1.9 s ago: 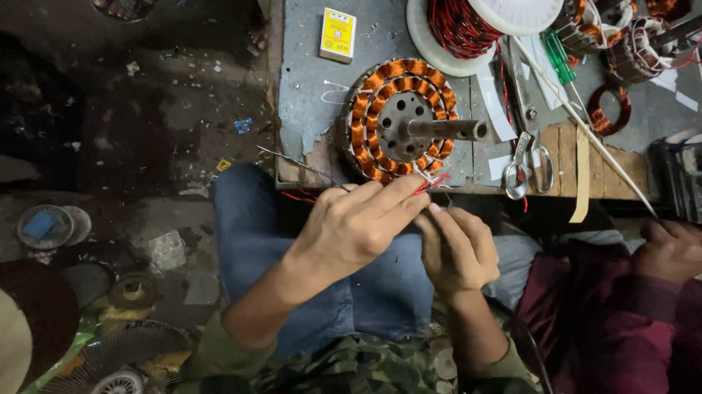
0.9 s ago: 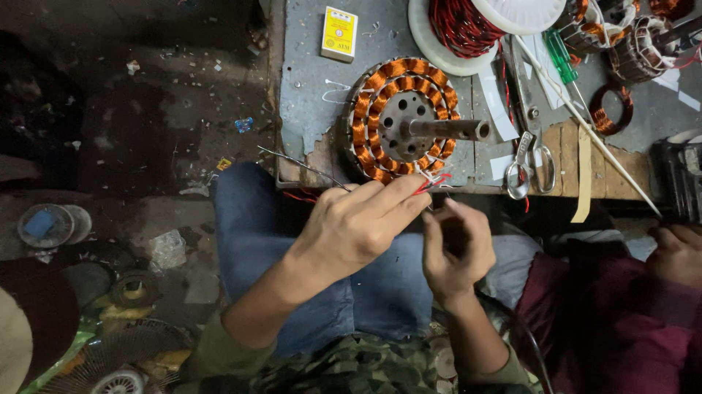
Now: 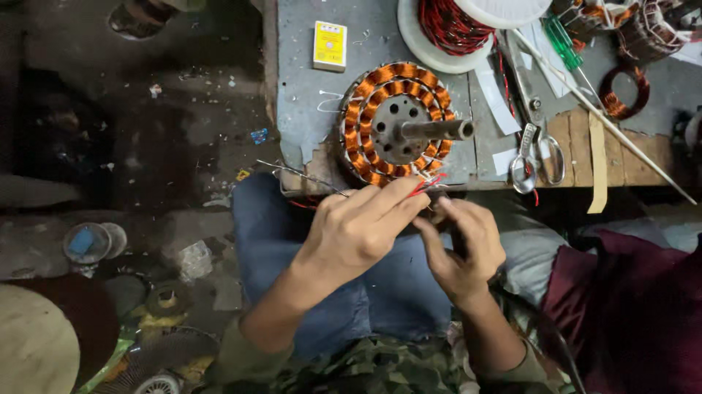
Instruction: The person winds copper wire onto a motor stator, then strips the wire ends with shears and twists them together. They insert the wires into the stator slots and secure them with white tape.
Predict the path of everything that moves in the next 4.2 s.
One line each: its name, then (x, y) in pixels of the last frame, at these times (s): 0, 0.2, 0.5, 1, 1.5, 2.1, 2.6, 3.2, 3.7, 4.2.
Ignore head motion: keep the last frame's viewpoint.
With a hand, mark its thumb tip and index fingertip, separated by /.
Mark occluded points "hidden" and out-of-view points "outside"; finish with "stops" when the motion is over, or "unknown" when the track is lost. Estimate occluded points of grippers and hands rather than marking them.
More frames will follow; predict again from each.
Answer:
right hand: (421, 220)/(445, 203) (429, 211)/(439, 209) (440, 206)/(428, 206) (432, 215)/(429, 213) (432, 212)/(440, 205) (420, 218)/(438, 204) (430, 211)/(441, 206) (423, 213)/(441, 202) (430, 208)/(440, 206) (423, 210)/(443, 207)

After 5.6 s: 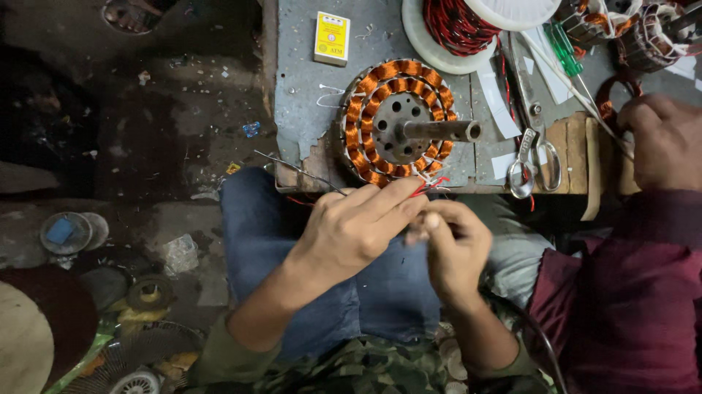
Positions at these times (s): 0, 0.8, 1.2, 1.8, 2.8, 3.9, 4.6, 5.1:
bunch of red and black lead wires: (417, 194) (418, 193) (416, 193) (416, 193) (421, 293) (407, 292) (431, 296) (398, 298)
left hand: (409, 211)/(419, 192) (409, 212)/(419, 191) (405, 212)/(419, 191) (402, 214)/(418, 195) (445, 334)/(428, 318) (416, 300)/(403, 296) (430, 303)/(425, 299) (385, 307)/(396, 306)
right hand: (428, 215)/(424, 202) (426, 214)/(438, 199) (431, 207)/(436, 203) (430, 208)/(437, 200) (426, 283)/(429, 279) (424, 289)/(422, 284) (463, 282)/(462, 278) (610, 275)/(601, 278)

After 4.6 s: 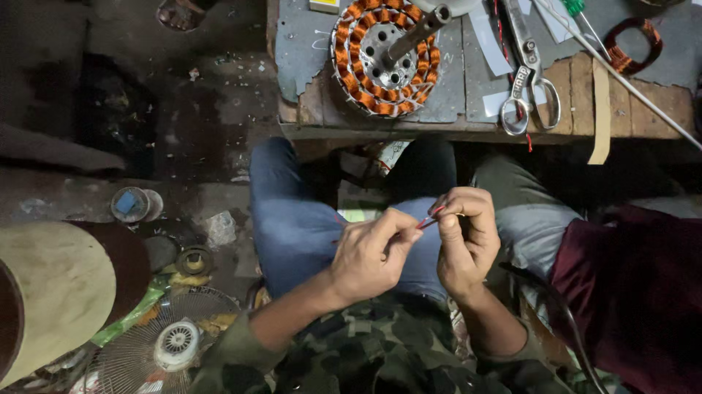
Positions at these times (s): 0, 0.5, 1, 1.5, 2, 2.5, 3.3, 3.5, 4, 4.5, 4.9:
bunch of red and black lead wires: (415, 227) (389, 236) (374, 211) (338, 174) (384, 154) (390, 99) (385, 111) (389, 118) (394, 124) (402, 122) (404, 123)
left hand: (414, 233)/(407, 228) (378, 245)/(387, 242) (386, 216)/(399, 202) (366, 192)/(371, 177) (404, 156)/(421, 139) (411, 101)/(424, 81) (407, 108)/(418, 86) (404, 111)/(420, 88) (397, 115)/(416, 94) (401, 118)/(412, 93) (404, 114)/(406, 101)
right hand: (444, 212)/(445, 210) (594, 198)/(585, 204) (409, 220)/(412, 210) (429, 141)/(451, 122) (431, 121)/(444, 103) (442, 114)/(451, 114) (449, 117)/(455, 113) (449, 119)/(458, 115) (449, 115)/(459, 110) (457, 116)/(467, 116) (456, 105)/(468, 102)

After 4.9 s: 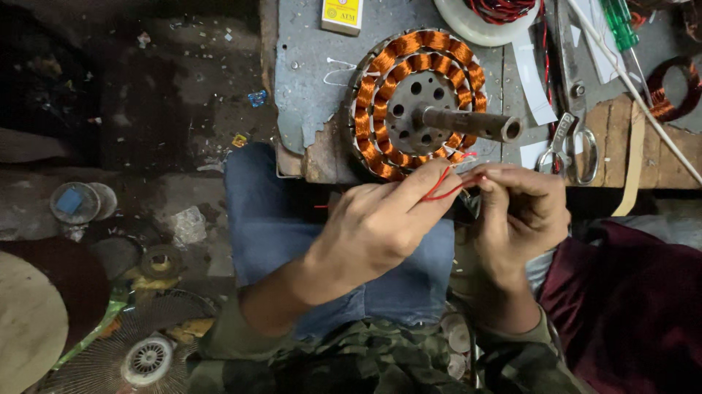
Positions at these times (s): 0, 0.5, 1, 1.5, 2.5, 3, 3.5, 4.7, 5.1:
right hand: (491, 172)/(507, 172) (463, 197)/(473, 193) (468, 187)/(481, 181) (458, 197)/(468, 195) (477, 184)/(494, 186) (488, 185)/(505, 181) (466, 186)/(478, 181) (460, 189)/(467, 188) (469, 194)/(491, 176)

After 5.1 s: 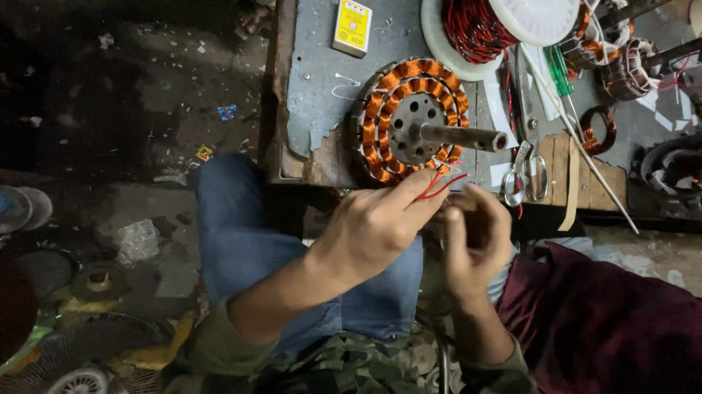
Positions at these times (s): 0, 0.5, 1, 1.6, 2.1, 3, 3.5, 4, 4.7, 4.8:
right hand: (451, 204)/(469, 189) (455, 200)/(441, 208) (452, 205)/(444, 202) (458, 195)/(456, 200) (448, 202)/(462, 199) (458, 207)/(450, 204) (453, 204)/(443, 205) (446, 205)/(457, 207) (446, 200)/(457, 200) (446, 205)/(437, 206)

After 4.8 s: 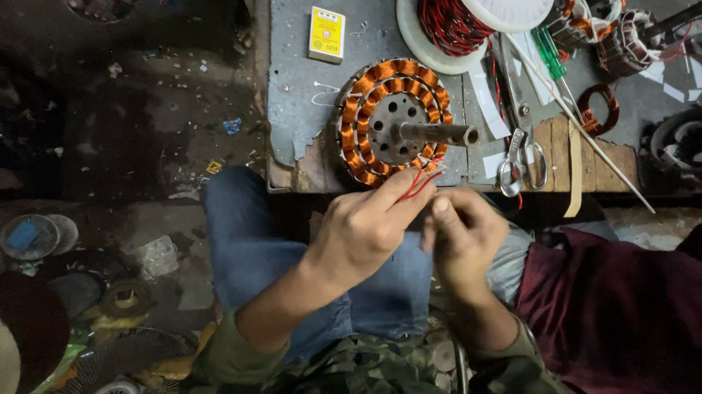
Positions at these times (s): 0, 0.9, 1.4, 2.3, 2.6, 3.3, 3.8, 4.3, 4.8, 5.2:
right hand: (439, 200)/(431, 201) (444, 198)/(459, 201) (444, 199)/(436, 200) (441, 197)/(451, 195) (451, 196)/(453, 196) (439, 197)/(442, 199) (433, 203)/(462, 191) (438, 197)/(446, 193) (435, 213)/(462, 194) (443, 196)/(453, 193)

